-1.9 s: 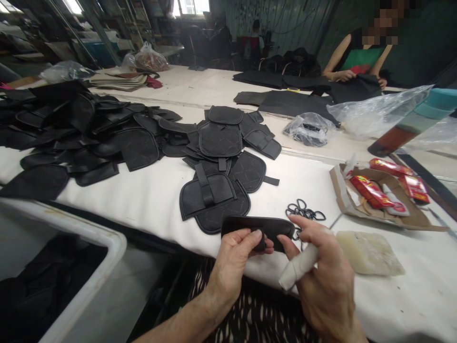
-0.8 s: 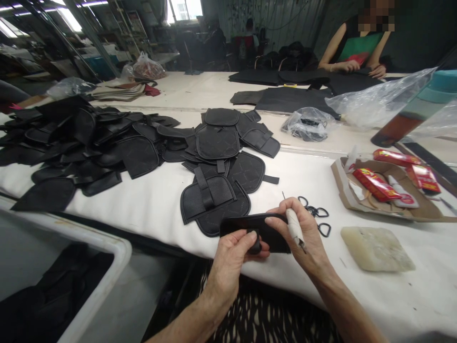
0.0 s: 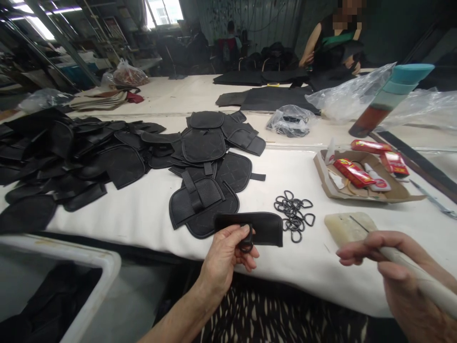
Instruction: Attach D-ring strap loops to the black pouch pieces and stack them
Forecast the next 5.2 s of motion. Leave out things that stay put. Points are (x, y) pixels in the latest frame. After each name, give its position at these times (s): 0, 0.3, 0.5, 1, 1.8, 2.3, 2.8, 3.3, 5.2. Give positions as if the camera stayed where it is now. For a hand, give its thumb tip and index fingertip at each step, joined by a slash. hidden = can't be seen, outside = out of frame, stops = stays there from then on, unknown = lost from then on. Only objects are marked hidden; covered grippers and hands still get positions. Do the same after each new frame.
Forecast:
awl with white wrapped handle: (414, 273) (450, 288) outside (456, 270) (391, 267) (317, 243) (303, 242) (344, 255) hidden
black pouch piece with strap: (249, 229) (248, 227) (241, 225) (236, 221) (251, 228) (252, 229) (251, 226) (254, 229) (121, 142)
left hand: (250, 225)/(254, 235) (254, 226)/(256, 233) (256, 226)/(256, 231) (250, 224)/(253, 223) (255, 225)/(259, 230) (254, 229)/(262, 232) (252, 226)/(260, 233) (249, 223)/(254, 232) (194, 184)/(186, 190)
right hand: (378, 253)/(371, 245) (420, 280)/(386, 247) (430, 264)/(401, 251) (398, 233)/(405, 256) (335, 240)/(336, 259) (286, 227)/(286, 240) (273, 232)/(275, 237) (306, 241)/(307, 243) unknown

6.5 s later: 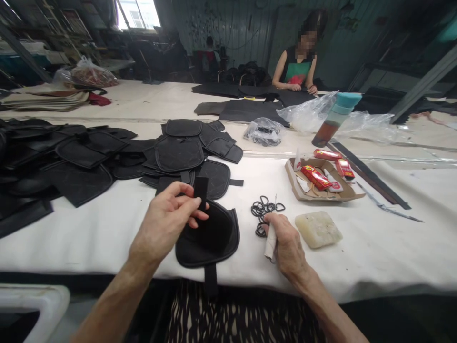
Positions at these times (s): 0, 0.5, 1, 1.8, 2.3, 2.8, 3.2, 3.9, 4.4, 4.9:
awl with white wrapped handle: (271, 240) (291, 223) (268, 221) (263, 225) (269, 212) (262, 209) (268, 222) (252, 227) (238, 272) (250, 268)
black pouch piece with strap: (207, 229) (231, 256) (228, 262) (226, 265) (228, 264) (232, 259) (233, 258) (224, 235) (212, 229) (219, 227)
black D-ring: hidden (265, 213) (251, 214) (247, 224) (245, 223) (236, 222) (233, 222) hidden hidden (227, 241)
left hand: (207, 199)/(197, 197) (244, 220)/(247, 231) (241, 228)/(248, 236) (236, 233)/(240, 246) (239, 231)/(246, 238) (239, 228)/(243, 221) (235, 221)/(240, 216) (213, 225)/(227, 250) (225, 230)/(227, 239) (228, 224)/(236, 234)
right hand: (268, 227)/(262, 223) (267, 210)/(275, 209) (255, 214)/(255, 217) (256, 222)/(249, 221) (246, 217)/(254, 214) (241, 215)/(249, 212) (242, 217)/(251, 212) (228, 219)/(234, 216) (224, 258)/(222, 272) (237, 242)/(236, 247)

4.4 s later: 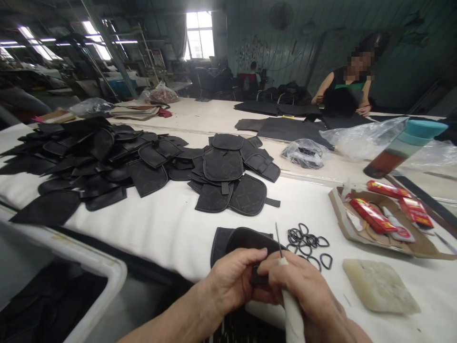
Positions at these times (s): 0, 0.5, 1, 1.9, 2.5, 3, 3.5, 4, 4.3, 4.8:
awl with white wrapped handle: (291, 307) (298, 306) (293, 297) (312, 304) (303, 261) (301, 259) (379, 293) outside outside outside
black pouch piece with strap: (253, 246) (260, 245) (261, 250) (262, 257) (257, 257) (256, 257) (258, 252) (255, 237) stops
black D-ring: hidden (270, 264) (268, 268) (265, 276) (259, 278) (258, 276) (258, 275) (258, 259) (260, 254) (262, 253)
left hand: (269, 252)/(271, 262) (272, 246)/(280, 259) (268, 252)/(281, 262) (269, 258)/(282, 271) (264, 260)/(272, 270) (261, 258)/(271, 270) (263, 252)/(265, 262) (256, 246)/(264, 246) (257, 242)/(267, 241) (256, 242)/(265, 244)
right hand: (274, 284)/(273, 300) (281, 269)/(281, 275) (278, 267)/(282, 272) (290, 268)/(296, 265) (274, 247)/(285, 246) (273, 247)/(284, 246) (332, 261)/(332, 254) outside (450, 309)/outside (416, 288)/(425, 315)

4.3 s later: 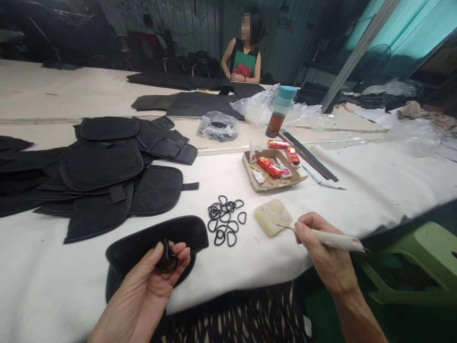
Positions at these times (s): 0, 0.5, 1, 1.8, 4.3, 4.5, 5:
awl with white wrapped handle: (330, 239) (311, 229) (293, 240) (218, 244) (267, 263) (261, 274) (225, 264)
black pouch piece with strap: (159, 240) (159, 242) (165, 250) (160, 253) outside stops
black pouch piece with strap: (125, 278) (125, 278) (125, 278) (125, 278) (125, 278) (125, 278) (145, 267)
black D-ring: (167, 262) (168, 260) (164, 269) (157, 273) hidden hidden hidden
left hand: (165, 248)/(170, 244) (162, 250)/(169, 248) (162, 254)/(166, 257) (157, 259)/(166, 261) (134, 333)/(164, 294) outside/(174, 300) (125, 315)/(148, 301)
right hand: (297, 222)/(302, 238) (285, 216)/(291, 231) (280, 227)/(278, 236) (183, 240)/(190, 254) (244, 254)/(244, 248) (240, 254)/(237, 249) (225, 244)/(219, 242)

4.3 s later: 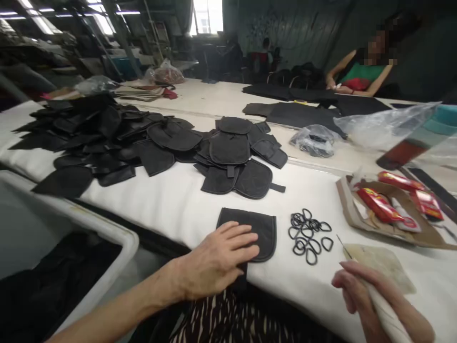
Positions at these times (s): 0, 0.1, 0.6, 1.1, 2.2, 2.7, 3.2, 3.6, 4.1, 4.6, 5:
awl with white wrapped handle: (378, 302) (364, 307) (306, 268) (324, 255) (286, 230) (283, 240) (299, 228) (301, 220) (262, 294) (281, 282) (275, 267)
black pouch piece with strap: (247, 234) (247, 234) (249, 226) (266, 248) (255, 242) (255, 243) (263, 251) (271, 240) (260, 232) (256, 230) (254, 231)
black D-ring: hidden hidden hidden hidden (278, 214) (272, 216) (273, 217) (269, 223) (265, 231) (260, 240) (259, 244)
left hand: (238, 265)/(260, 254) (233, 274)/(261, 264) (239, 249)/(259, 251) (264, 213)/(265, 226) (276, 217)/(280, 222) (276, 220)/(280, 209) (274, 220)/(277, 217) (260, 219)/(258, 229) (264, 234)/(260, 242) (262, 229)/(265, 236) (249, 233)/(256, 239)
right hand: (342, 273)/(340, 267) (335, 270)/(331, 263) (311, 250)/(303, 244) (313, 239)/(311, 237) (289, 216)/(279, 216) (283, 222)/(271, 224) (279, 217)/(288, 214) (276, 211)/(286, 207) (256, 264)/(255, 288) (273, 251)/(269, 253) (266, 243)/(268, 247)

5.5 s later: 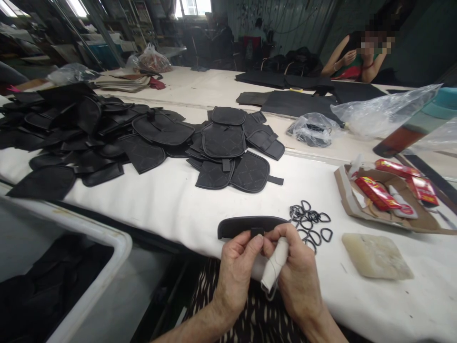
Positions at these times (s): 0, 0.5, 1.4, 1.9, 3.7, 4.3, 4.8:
awl with white wrapped handle: (275, 263) (272, 275) (298, 231) (295, 227) outside outside (403, 286)
black pouch piece with strap: (253, 229) (254, 230) (251, 228) (250, 225) (243, 211) (243, 210) (249, 219)
black D-ring: (257, 245) (256, 250) (253, 251) (250, 244) (245, 230) (245, 228) (251, 234)
left hand: (262, 236)/(267, 246) (258, 235)/(265, 244) (255, 230)/(260, 238) (253, 226)/(259, 233) (245, 219)/(253, 219) (243, 215)/(247, 215) (249, 223)/(253, 224)
right hand: (266, 240)/(269, 245) (269, 248)/(271, 256) (271, 220)/(282, 217) (267, 218)/(277, 213) (446, 277)/(440, 302) (413, 254)/(418, 281) (352, 256)/(350, 272)

